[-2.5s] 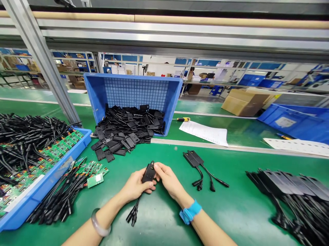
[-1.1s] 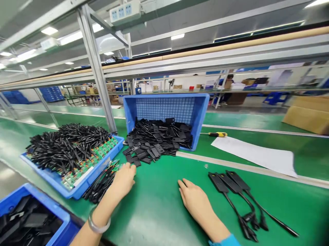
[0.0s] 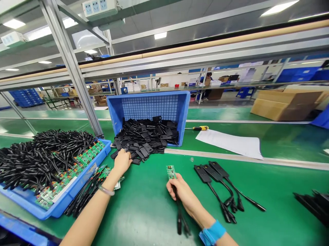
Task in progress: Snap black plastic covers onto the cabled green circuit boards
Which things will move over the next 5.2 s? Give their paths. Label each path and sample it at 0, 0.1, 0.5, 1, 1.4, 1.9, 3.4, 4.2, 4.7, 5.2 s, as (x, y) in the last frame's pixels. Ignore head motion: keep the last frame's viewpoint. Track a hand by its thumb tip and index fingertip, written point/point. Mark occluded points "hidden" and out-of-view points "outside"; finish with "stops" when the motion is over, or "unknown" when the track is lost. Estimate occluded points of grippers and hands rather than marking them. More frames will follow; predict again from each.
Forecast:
green circuit board with cables: (172, 173) (170, 173) (161, 175) (158, 173) (158, 175) (154, 177) (160, 183) (157, 184) (157, 177) (156, 174)
black plastic case shell: hidden hidden (154, 174) (154, 171) (153, 172) (151, 175) (158, 185) (156, 182) (156, 175) (154, 174)
left hand: (130, 159)/(131, 158) (132, 159)/(133, 160) (159, 180)/(155, 165) (158, 175)/(157, 166) (158, 175)/(158, 165) (156, 170)/(155, 169) (164, 186)/(166, 190) (162, 181)/(162, 182) (163, 176)/(161, 178) (164, 179)/(162, 177)
right hand: (168, 179)/(168, 177) (171, 179)/(171, 178) (167, 180)/(166, 174) (164, 181)/(162, 176) (164, 182)/(160, 175) (159, 186)/(162, 191) (166, 182)/(162, 181) (169, 174)/(169, 178) (183, 151)/(182, 152) (158, 146)/(156, 146)

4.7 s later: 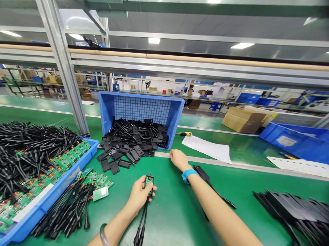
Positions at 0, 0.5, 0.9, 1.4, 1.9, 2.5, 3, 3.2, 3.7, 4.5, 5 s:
flat black plastic cover: hidden hidden (158, 175) (156, 186) (158, 189) (177, 174) (186, 179) stops
green circuit board with cables: hidden hidden hidden hidden hidden hidden hidden (92, 182) (156, 180) (153, 177) (151, 178)
black plastic case shell: hidden hidden hidden hidden hidden hidden hidden hidden (131, 162) (141, 168) (148, 186)
left hand: (156, 182)/(152, 183) (158, 184)/(153, 182) (160, 190)/(156, 181) (166, 204)/(162, 188) (166, 198)/(165, 189) (164, 200)/(152, 174) (85, 202)/(93, 191) (81, 200)/(89, 195) (126, 163)/(130, 161) (144, 172)/(140, 166) (147, 174)/(148, 176)
right hand: (172, 155)/(171, 156) (150, 149)/(147, 149) (162, 172)/(161, 166) (160, 182)/(161, 177) (163, 177)/(161, 188) (182, 180)/(178, 172) (159, 193)/(154, 189) (149, 205)/(143, 201) (160, 183)/(157, 190) (160, 186)/(159, 179) (160, 186)/(157, 180)

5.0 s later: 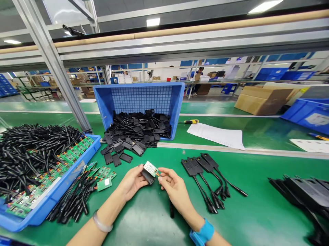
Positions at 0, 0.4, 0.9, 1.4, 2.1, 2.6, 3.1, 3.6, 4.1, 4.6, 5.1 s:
green circuit board with cables: (151, 169) (148, 170) (146, 174) (146, 174) (145, 175) (146, 174) (153, 180) (153, 182) (149, 180) (148, 175) (148, 172)
black plastic case shell: (148, 176) (144, 169) (143, 172) (143, 172) (143, 173) (144, 172) (151, 181) (151, 182) (148, 179) (147, 174) (146, 172)
left hand: (146, 165)/(148, 167) (150, 171)/(148, 162) (150, 169)/(148, 167) (149, 169)/(147, 165) (148, 169)/(146, 168) (150, 169)/(148, 167) (158, 183)/(159, 187) (158, 187)/(160, 190) (156, 174)/(156, 175) (157, 175)/(156, 172) (157, 177)/(155, 172)
right hand: (159, 176)/(157, 170) (157, 179)/(154, 172) (152, 184)/(154, 175) (152, 184)/(155, 193) (153, 182)/(153, 192) (151, 183)/(157, 194) (158, 179)/(154, 179) (157, 179)/(156, 182) (180, 150)/(181, 152) (152, 143)/(148, 140) (161, 151)/(158, 151)

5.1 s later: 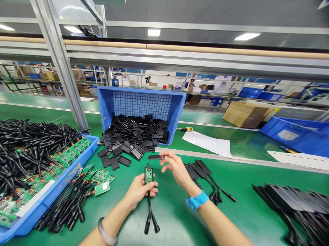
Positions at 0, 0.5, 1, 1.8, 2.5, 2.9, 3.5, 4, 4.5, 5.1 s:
green circuit board with cables: (149, 177) (155, 181) hidden hidden hidden hidden hidden hidden hidden hidden
black plastic case shell: (147, 176) (153, 181) hidden hidden hidden hidden hidden hidden hidden hidden
flat black plastic cover: (154, 157) (159, 187) (158, 184) (179, 168) (179, 173) stops
green circuit board with cables: hidden hidden hidden hidden hidden (87, 174) (153, 179) (151, 177) (149, 177) (145, 181)
black plastic case shell: hidden hidden hidden hidden hidden hidden (128, 162) (145, 180) (143, 176) (142, 179)
left hand: (158, 182)/(155, 177) (165, 207)/(162, 185) (167, 197)/(163, 186) (162, 197)/(157, 172) (85, 198)/(91, 185) (84, 185)/(84, 181) (122, 162)/(131, 158) (154, 188)/(151, 174) (149, 180)/(148, 166) (149, 175)/(145, 172)
right hand: (163, 156)/(159, 156) (164, 179)/(164, 175) (163, 176)/(162, 178) (176, 177)/(173, 170) (155, 195)/(148, 190) (152, 197)/(146, 194) (159, 182)/(157, 181) (160, 184)/(157, 182) (161, 185)/(155, 181) (153, 190)/(154, 189)

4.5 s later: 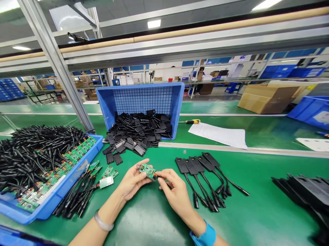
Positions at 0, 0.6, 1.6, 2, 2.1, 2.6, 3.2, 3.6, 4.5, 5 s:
green circuit board with cables: (148, 171) (145, 175) (146, 175) (146, 176) (146, 177) (146, 176) (152, 180) (151, 181) (149, 175) (147, 171)
black plastic case shell: (142, 169) (142, 173) (143, 172) (143, 173) (144, 174) (144, 174) (149, 181) (149, 182) (147, 175) (144, 171)
left hand: (147, 173)/(147, 160) (148, 168)/(146, 166) (149, 170)/(146, 166) (149, 171)/(147, 167) (149, 171)/(147, 167) (150, 171)/(148, 166) (155, 183)/(159, 183) (155, 184)/(159, 185) (155, 176)/(154, 177) (156, 177)/(151, 170)
right hand: (160, 178)/(154, 174) (153, 183)/(155, 183) (152, 185)/(155, 196) (151, 186)/(153, 196) (151, 186)/(154, 197) (149, 185)/(157, 195) (154, 179)/(152, 179) (155, 180)/(153, 181) (184, 147)/(185, 148) (151, 142)/(148, 137)

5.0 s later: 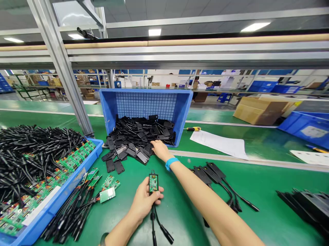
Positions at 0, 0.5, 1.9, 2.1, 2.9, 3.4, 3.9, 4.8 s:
flat black plastic cover: hidden (164, 168) (175, 175) (178, 175) (181, 176) stops
cabled green circuit board with white label: (107, 195) (107, 195) (107, 195) (107, 195) (118, 158) (161, 171) (156, 177) (151, 184)
black plastic case shell: hidden hidden hidden hidden hidden (134, 149) (152, 180) (147, 181)
left hand: (165, 191)/(157, 181) (169, 199)/(162, 186) (169, 209)/(160, 175) (154, 197)/(159, 183) (110, 179)/(111, 175) (135, 160)/(138, 160) (156, 184)/(152, 167) (155, 179)/(152, 175)
right hand: (154, 149)/(151, 143) (165, 162)/(164, 160) (176, 184)/(170, 172) (178, 185)/(170, 175) (152, 209)/(145, 197) (170, 185)/(160, 179) (173, 187)/(162, 179) (163, 196)/(153, 192)

